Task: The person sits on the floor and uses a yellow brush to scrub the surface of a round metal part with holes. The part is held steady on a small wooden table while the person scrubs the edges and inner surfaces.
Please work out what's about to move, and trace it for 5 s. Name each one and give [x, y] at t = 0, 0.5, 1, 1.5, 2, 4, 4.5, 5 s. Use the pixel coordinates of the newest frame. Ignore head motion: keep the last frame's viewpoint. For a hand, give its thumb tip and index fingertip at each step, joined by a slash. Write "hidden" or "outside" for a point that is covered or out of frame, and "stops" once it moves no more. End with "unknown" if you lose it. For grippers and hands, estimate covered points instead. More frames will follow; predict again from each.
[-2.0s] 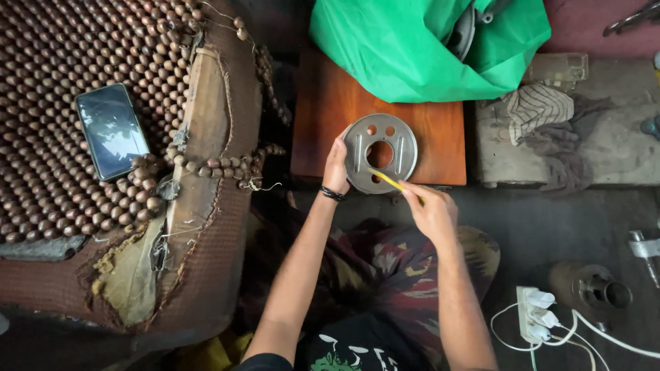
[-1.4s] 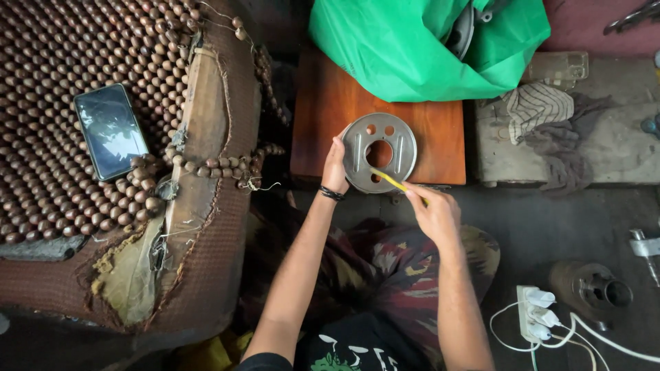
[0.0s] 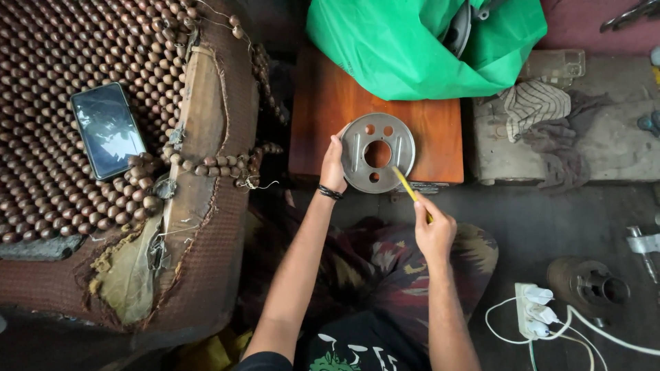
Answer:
yellow brush: [408, 188] [397, 195] [403, 190] [400, 195] [401, 192] [410, 190] [412, 184] [410, 184]
left hand: [335, 132]/[349, 124] [334, 135]/[349, 126] [336, 133]/[350, 125] [336, 133]/[350, 125] [347, 139]/[346, 136] outside [362, 155]/[340, 112] [363, 194]/[344, 124]

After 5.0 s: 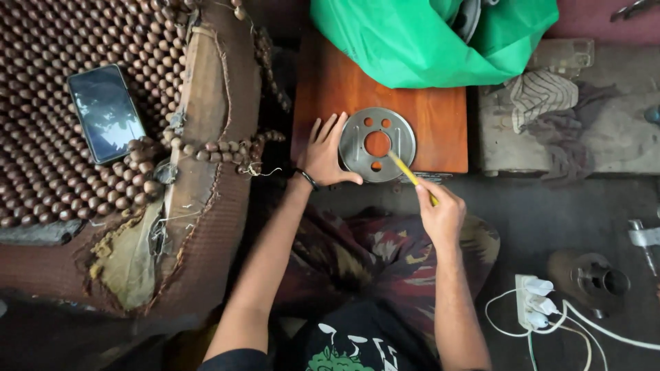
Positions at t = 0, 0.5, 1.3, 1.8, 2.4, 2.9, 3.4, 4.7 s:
left hand: [362, 186]/[344, 114] [359, 184]/[346, 116] [339, 176]/[350, 113] [344, 192]/[354, 167] [343, 185]/[347, 160] [333, 173]/[342, 144] [323, 181]/[329, 143] [328, 182]/[343, 145]

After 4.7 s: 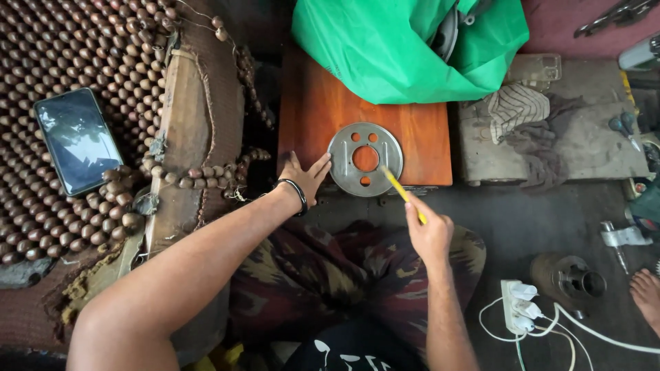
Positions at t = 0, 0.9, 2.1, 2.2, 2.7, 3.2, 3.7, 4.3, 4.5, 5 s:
yellow brush: [401, 192] [400, 195] [398, 197] [406, 194] [390, 200] [405, 193] [388, 200] [399, 195] [389, 196] [371, 191]
right hand: [409, 206]/[405, 196] [406, 208]/[402, 200] [405, 208]/[402, 200] [410, 206]/[407, 197] [401, 210]/[398, 201] [409, 207]/[406, 198] [397, 210]/[394, 202] [404, 208]/[401, 200] [396, 209]/[392, 200] [378, 202]/[373, 192]

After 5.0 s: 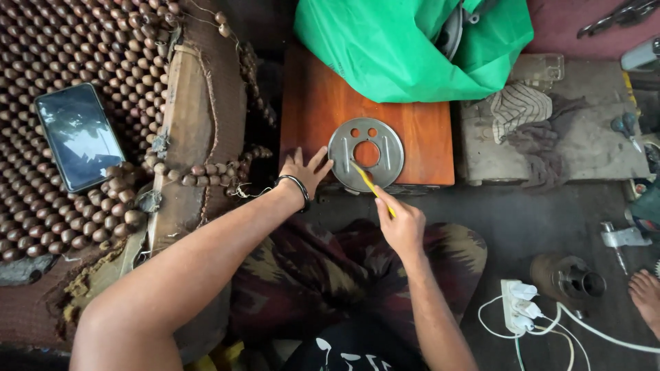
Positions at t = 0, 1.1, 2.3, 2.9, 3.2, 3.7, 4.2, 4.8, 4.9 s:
round metal plate with holes: [366, 155] [366, 155] [374, 168] [363, 184] stops
yellow brush: [372, 188] [401, 179] [387, 176] [386, 183] [386, 182] [395, 181] [381, 188] [382, 189] [398, 180]
left hand: [308, 195]/[328, 160] [312, 198]/[329, 159] [353, 127]/[365, 138] [342, 133]/[353, 153] [343, 136]/[346, 139] [342, 138]/[354, 142] stops
right hand: [380, 199]/[375, 189] [384, 186]/[391, 195] [398, 195]/[396, 184] [396, 198]/[396, 191] [393, 199]/[393, 194] [403, 195]/[400, 190] [392, 198]/[390, 193] [397, 200]/[395, 193] [404, 197]/[401, 190]

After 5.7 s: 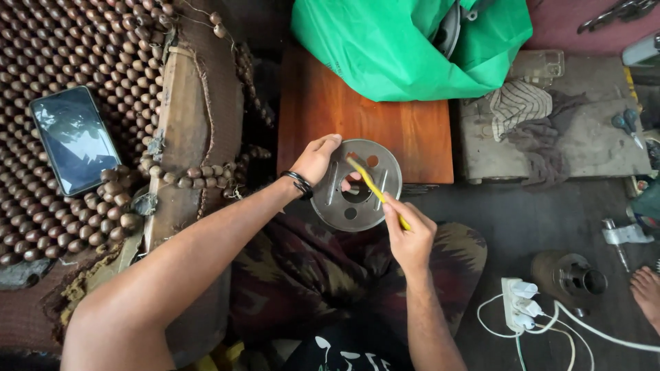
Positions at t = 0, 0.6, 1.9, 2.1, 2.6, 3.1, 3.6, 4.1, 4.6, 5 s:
yellow brush: [376, 192] [378, 189] [382, 189] [399, 184] [379, 193] [393, 187] [388, 190] [379, 194] [398, 185] [378, 196]
left hand: [338, 138]/[349, 144] [339, 138]/[350, 146] [339, 138]/[350, 146] [340, 138]/[351, 147] [339, 139]/[350, 147] [337, 138]/[350, 146] [339, 141]/[351, 148] [338, 140]/[350, 147] [340, 139]/[354, 158] [361, 141]/[364, 158]
right hand: [389, 202]/[387, 195] [390, 202]/[388, 195] [391, 202]/[389, 196] [403, 202]/[401, 195] [389, 204]/[388, 199] [398, 203]/[398, 197] [396, 203]/[395, 197] [390, 205]/[391, 199] [403, 200]/[402, 193] [387, 207]/[385, 200]

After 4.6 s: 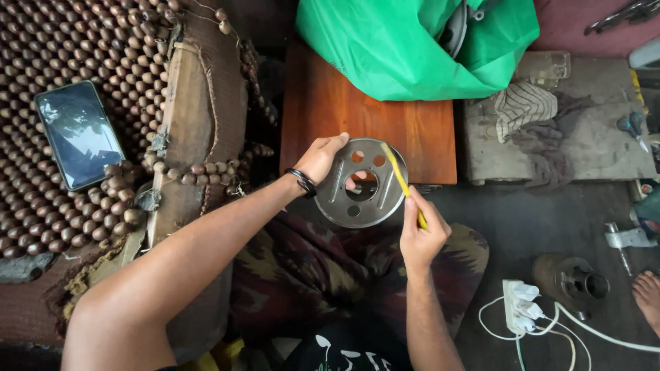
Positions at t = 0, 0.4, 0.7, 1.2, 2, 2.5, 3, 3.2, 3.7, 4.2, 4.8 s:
yellow brush: [402, 183] [382, 194] [391, 189] [398, 189] [395, 194] [398, 191] [386, 197] [401, 192] [401, 192] [390, 194] [400, 192]
left hand: [344, 136]/[358, 155] [366, 138]/[368, 156] [364, 137]/[367, 156] [359, 137]/[363, 156] [365, 139]/[367, 161] [364, 140]/[366, 163] [365, 141]/[370, 160] [349, 139]/[362, 155] [359, 143]/[369, 158] stops
right hand: [407, 198]/[406, 191] [391, 205]/[389, 199] [398, 204]/[396, 198] [405, 202]/[403, 195] [400, 206]/[399, 200] [404, 205]/[403, 197] [398, 206]/[397, 201] [404, 206]/[404, 200] [409, 203]/[407, 197] [403, 205]/[401, 198] [410, 204]/[407, 198]

